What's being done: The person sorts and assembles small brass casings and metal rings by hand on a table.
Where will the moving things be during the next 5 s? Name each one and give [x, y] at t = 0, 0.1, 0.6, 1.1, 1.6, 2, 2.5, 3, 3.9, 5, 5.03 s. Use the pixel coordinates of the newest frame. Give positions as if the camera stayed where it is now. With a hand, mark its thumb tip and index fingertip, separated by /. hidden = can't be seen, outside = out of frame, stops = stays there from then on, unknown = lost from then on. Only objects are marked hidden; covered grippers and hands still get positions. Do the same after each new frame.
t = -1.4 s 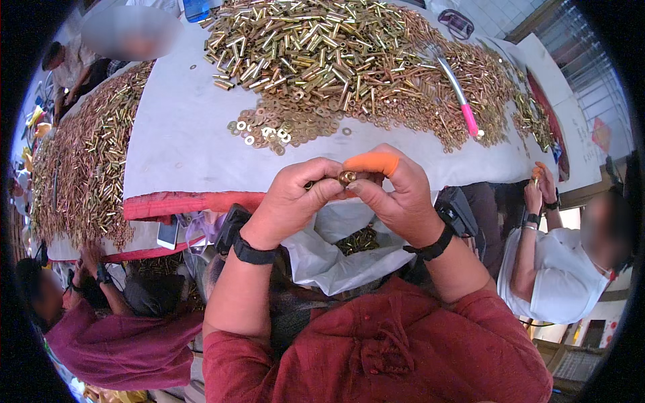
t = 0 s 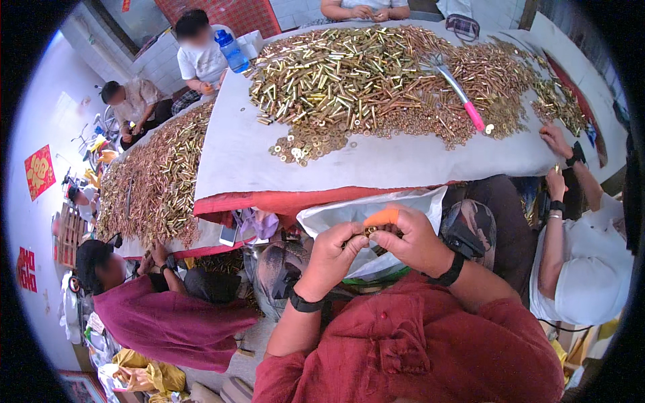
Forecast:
brass sleeve bolt with washer: [356, 237] [358, 238] [349, 176] [356, 139] [360, 144] [360, 143] [356, 141] [357, 144] [350, 142] stops
small brass hex nut: [373, 230] [375, 232] [374, 166] [367, 127] [372, 136] [371, 139] [366, 133] [369, 138] [360, 132] [366, 121] [367, 121]
left hand: [366, 240]/[365, 232] [369, 240]/[369, 234] [357, 177]/[356, 171] [363, 139]/[361, 139] [367, 145]/[364, 144] [365, 145]/[361, 142] [362, 143]/[358, 141] [361, 145]/[359, 141] [357, 145]/[354, 142] stops
right hand: [372, 238]/[371, 225] [377, 238]/[374, 226] [381, 162]/[373, 153] [373, 128]/[368, 121] [376, 138]/[373, 128] [370, 141]/[375, 133] [367, 136]/[367, 131] [366, 137]/[374, 135] [364, 134]/[361, 128] [375, 117]/[368, 119] [374, 117]/[368, 119]

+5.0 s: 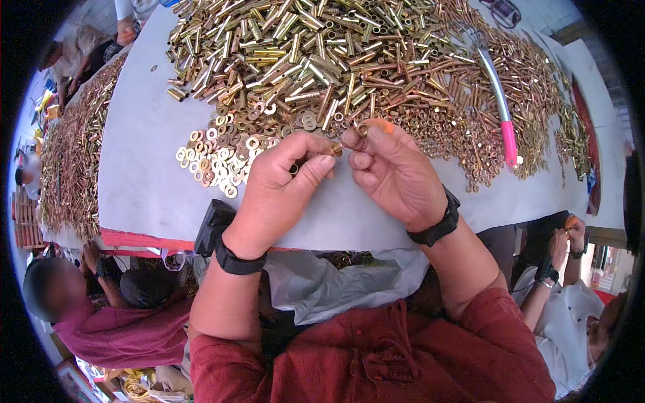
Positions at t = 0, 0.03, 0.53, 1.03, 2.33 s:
small brass hex nut: [363, 130] [364, 130] [360, 134] [355, 142] [346, 161]
right hand: [382, 125]/[367, 126] [381, 126]/[367, 126] [375, 133]/[361, 120] [370, 145]/[353, 126] [351, 170]/[349, 149]

